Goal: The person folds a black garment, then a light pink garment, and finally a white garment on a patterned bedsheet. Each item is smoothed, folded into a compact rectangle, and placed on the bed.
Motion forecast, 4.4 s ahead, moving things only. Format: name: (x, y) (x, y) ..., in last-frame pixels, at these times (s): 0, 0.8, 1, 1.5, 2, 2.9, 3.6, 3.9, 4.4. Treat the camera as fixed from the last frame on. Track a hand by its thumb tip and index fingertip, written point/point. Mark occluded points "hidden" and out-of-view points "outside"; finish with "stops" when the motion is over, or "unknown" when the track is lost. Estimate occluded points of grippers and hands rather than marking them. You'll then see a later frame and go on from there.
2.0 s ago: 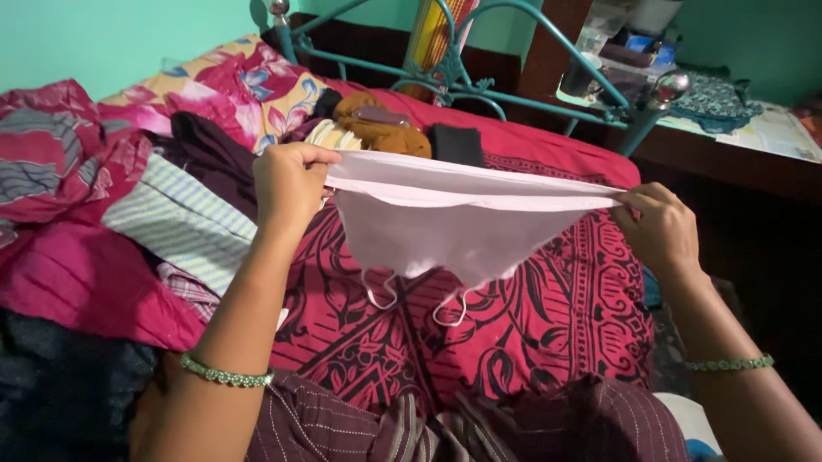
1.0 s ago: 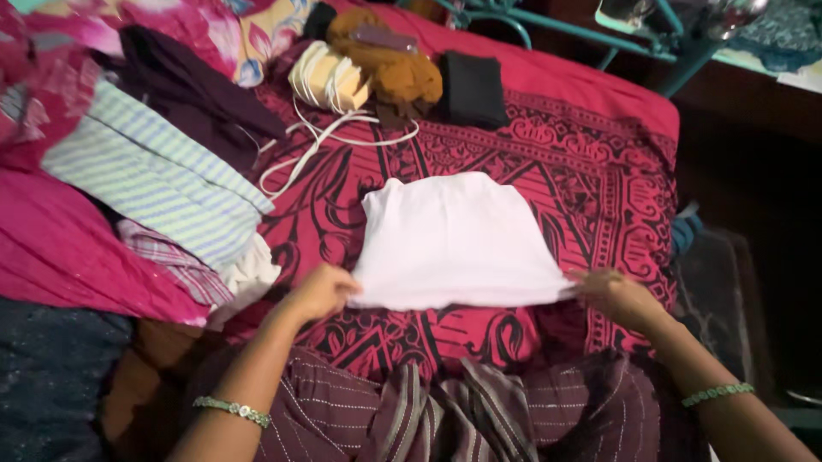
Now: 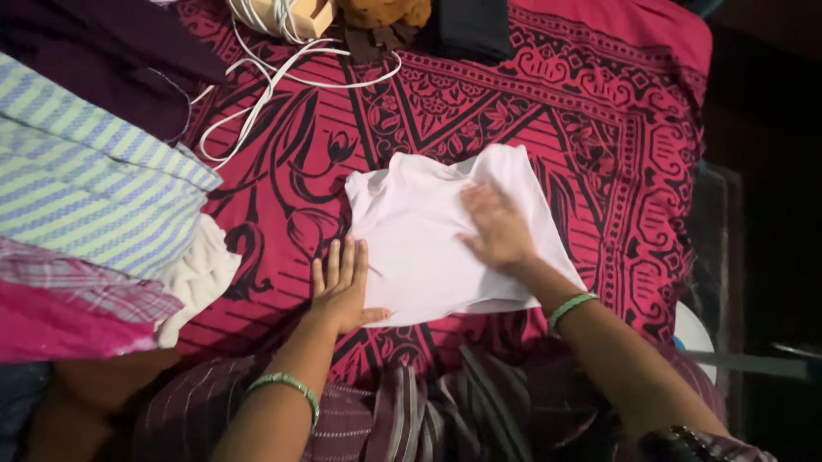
light pink camisole: (443, 237) (446, 239) (440, 243) (447, 232) (450, 235) (561, 336) (482, 280) (488, 309) (488, 352)
left hand: (389, 316)/(359, 239) (375, 322)/(362, 229) (374, 340)/(382, 279) (345, 303)/(357, 291) (372, 319)/(360, 293) (278, 276)/(273, 254) (334, 217)/(340, 208) (485, 301)/(491, 289) (484, 333)/(495, 311)
right hand: (460, 232)/(465, 191) (557, 293)/(557, 285) (542, 298)/(540, 280) (589, 265)/(586, 260) (611, 260)/(606, 247) outside (653, 245)/(642, 238) (511, 298)/(527, 293) (514, 353)/(518, 311)

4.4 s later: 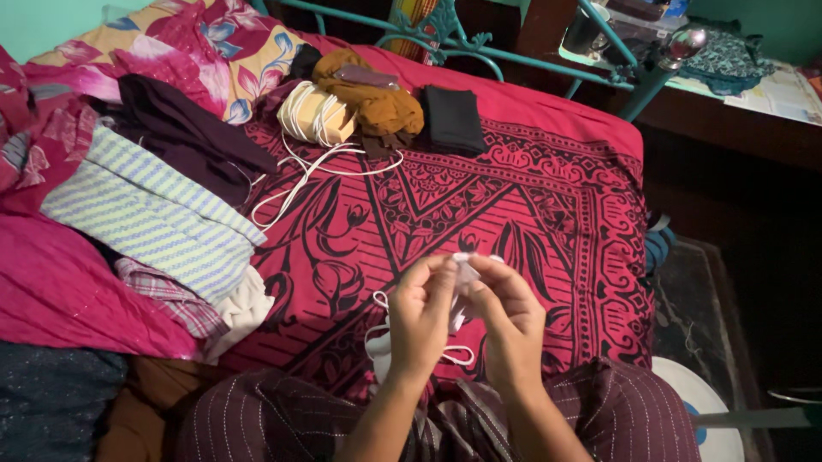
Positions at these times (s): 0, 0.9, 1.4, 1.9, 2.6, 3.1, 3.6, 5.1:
light pink camisole: (459, 289) (455, 280) (443, 292) (442, 306) (444, 306) (441, 296) (440, 299) (487, 272)
left hand: (452, 269)/(460, 260) (389, 257)/(387, 243) (402, 256)/(400, 245) (431, 276)/(434, 265) (427, 272)/(427, 261) (419, 266)/(418, 254) (413, 262)/(414, 252) (425, 290)/(430, 258)
right hand: (476, 288)/(476, 263) (533, 280)/(533, 262) (529, 289)/(500, 273) (488, 296)/(481, 298) (482, 300)/(468, 287) (508, 274)/(477, 268) (503, 286)/(496, 272) (529, 194)/(527, 189)

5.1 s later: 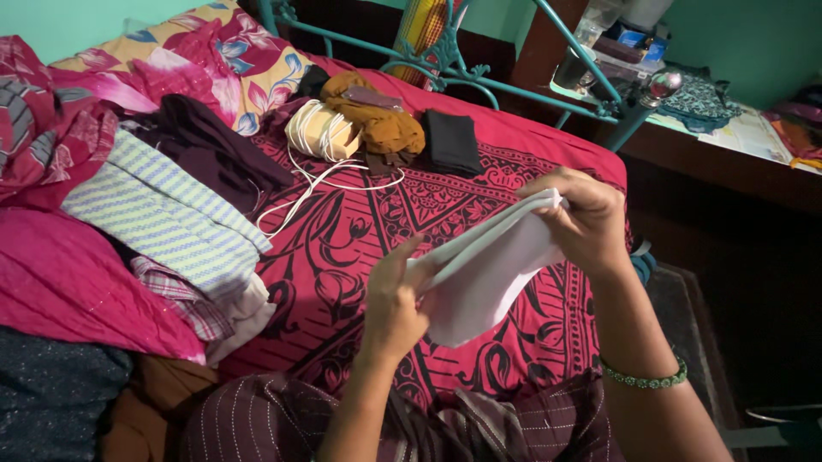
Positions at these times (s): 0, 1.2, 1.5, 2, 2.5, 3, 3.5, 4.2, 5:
light pink camisole: (488, 272) (520, 307) (518, 304) (501, 297) (442, 281) (447, 288) (452, 290) (446, 294) (472, 294)
left hand: (428, 290)/(435, 258) (397, 325)/(416, 312) (423, 368)/(443, 366) (397, 305)/(404, 290) (372, 249)/(378, 239) (398, 311)/(399, 313) (438, 293)/(435, 263) (376, 263)/(350, 240) (471, 305)/(463, 268)
right hand: (529, 200)/(527, 196) (613, 243)/(608, 234) (603, 251)/(598, 242) (612, 271)/(605, 260) (542, 256)/(532, 255) (509, 321)/(508, 313) (459, 289)/(467, 260) (498, 282)/(532, 274) (497, 289)/(528, 290)

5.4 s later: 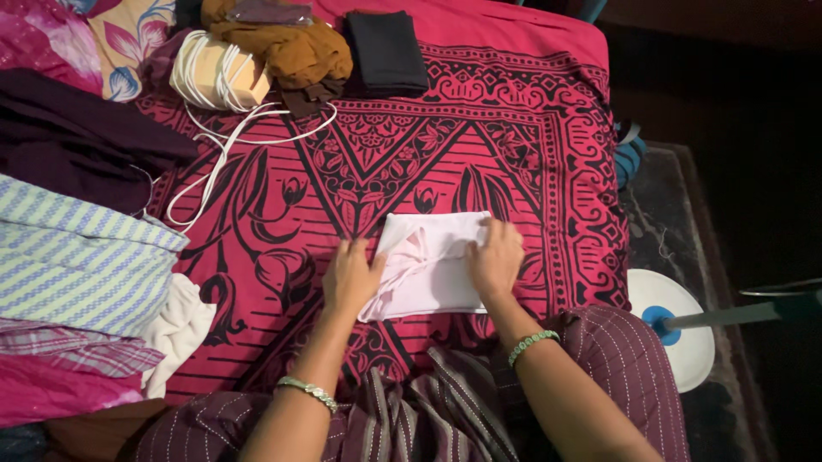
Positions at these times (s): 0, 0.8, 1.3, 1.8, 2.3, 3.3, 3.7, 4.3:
light pink camisole: (430, 264) (444, 261) (450, 263) (462, 246) (463, 247) (437, 249) (437, 294) (382, 269)
left hand: (381, 254)/(366, 242) (384, 270)/(365, 257) (427, 273)/(413, 235) (467, 267)/(466, 257) (488, 291)/(475, 254) (397, 254)/(428, 249) (412, 267)/(415, 255) (332, 260)/(339, 243)
right hand: (468, 240)/(483, 219) (416, 260)/(432, 228) (447, 237)/(446, 227) (472, 246)/(473, 251) (478, 250)/(511, 239) (446, 230)/(435, 226) (432, 277)/(437, 269) (432, 245)/(414, 244)

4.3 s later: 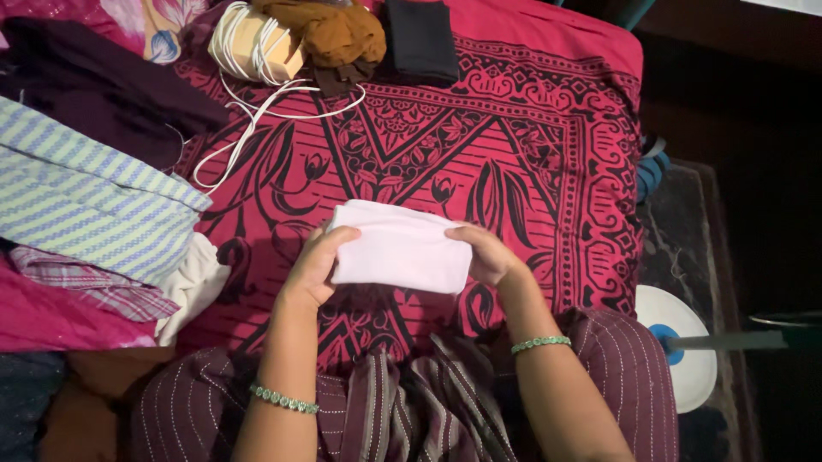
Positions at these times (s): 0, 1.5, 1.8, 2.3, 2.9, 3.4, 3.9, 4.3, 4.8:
light pink camisole: (401, 248) (505, 82) stops
white camisole: (193, 280) (193, 280) (193, 280) (205, 240) (344, 257) (301, 263) (225, 278) (400, 240) (418, 256)
white strappy garment: hidden hidden hidden hidden (365, 177) (380, 259) (269, 139) (249, 150) (249, 150)
left hand: (354, 232)/(363, 218) (399, 178)/(400, 172) (252, 283)/(241, 277) (201, 250)/(200, 247) (282, 235)/(285, 234) (278, 237)/(275, 229) (180, 231)/(206, 196) (358, 226)/(375, 224) (418, 299)/(406, 256)
right hand: (451, 232)/(433, 229) (448, 242)/(437, 248) (455, 235)/(445, 238) (464, 259)/(459, 259) (470, 252)/(462, 250) (420, 271)/(424, 263) (308, 177)/(306, 148) (469, 231)/(457, 229) (456, 257)/(454, 260)

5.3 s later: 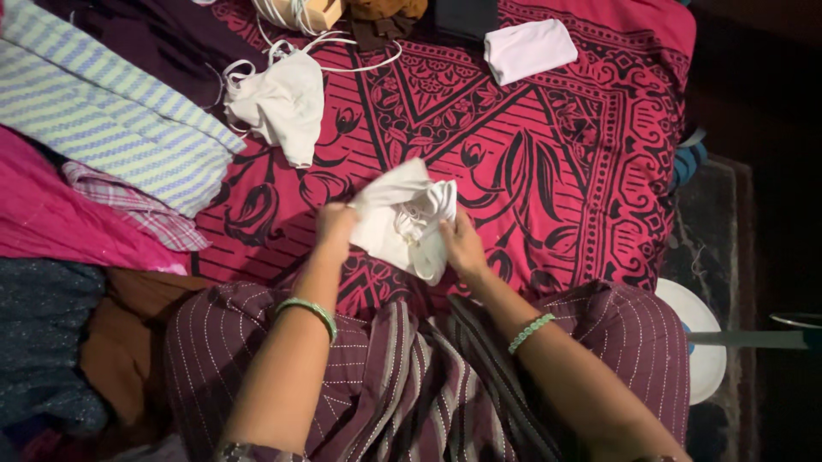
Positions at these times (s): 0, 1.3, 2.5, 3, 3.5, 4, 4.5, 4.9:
white camisole: (405, 221) (432, 213) (463, 211) (472, 212) (477, 210) (477, 212) (475, 207) (483, 197)
left hand: (361, 213)/(361, 211) (392, 246)/(390, 221) (486, 233)/(482, 196) (483, 215)/(484, 177) (498, 208)/(512, 182) (507, 184)/(516, 150) (464, 236)/(445, 207) (489, 241)/(495, 221)
right hand: (444, 223)/(448, 211) (489, 210)/(490, 206) (514, 207)/(513, 201) (510, 217)/(507, 217) (474, 242)/(475, 241) (471, 267)/(471, 242) (479, 220)/(477, 217) (486, 197)/(473, 201)

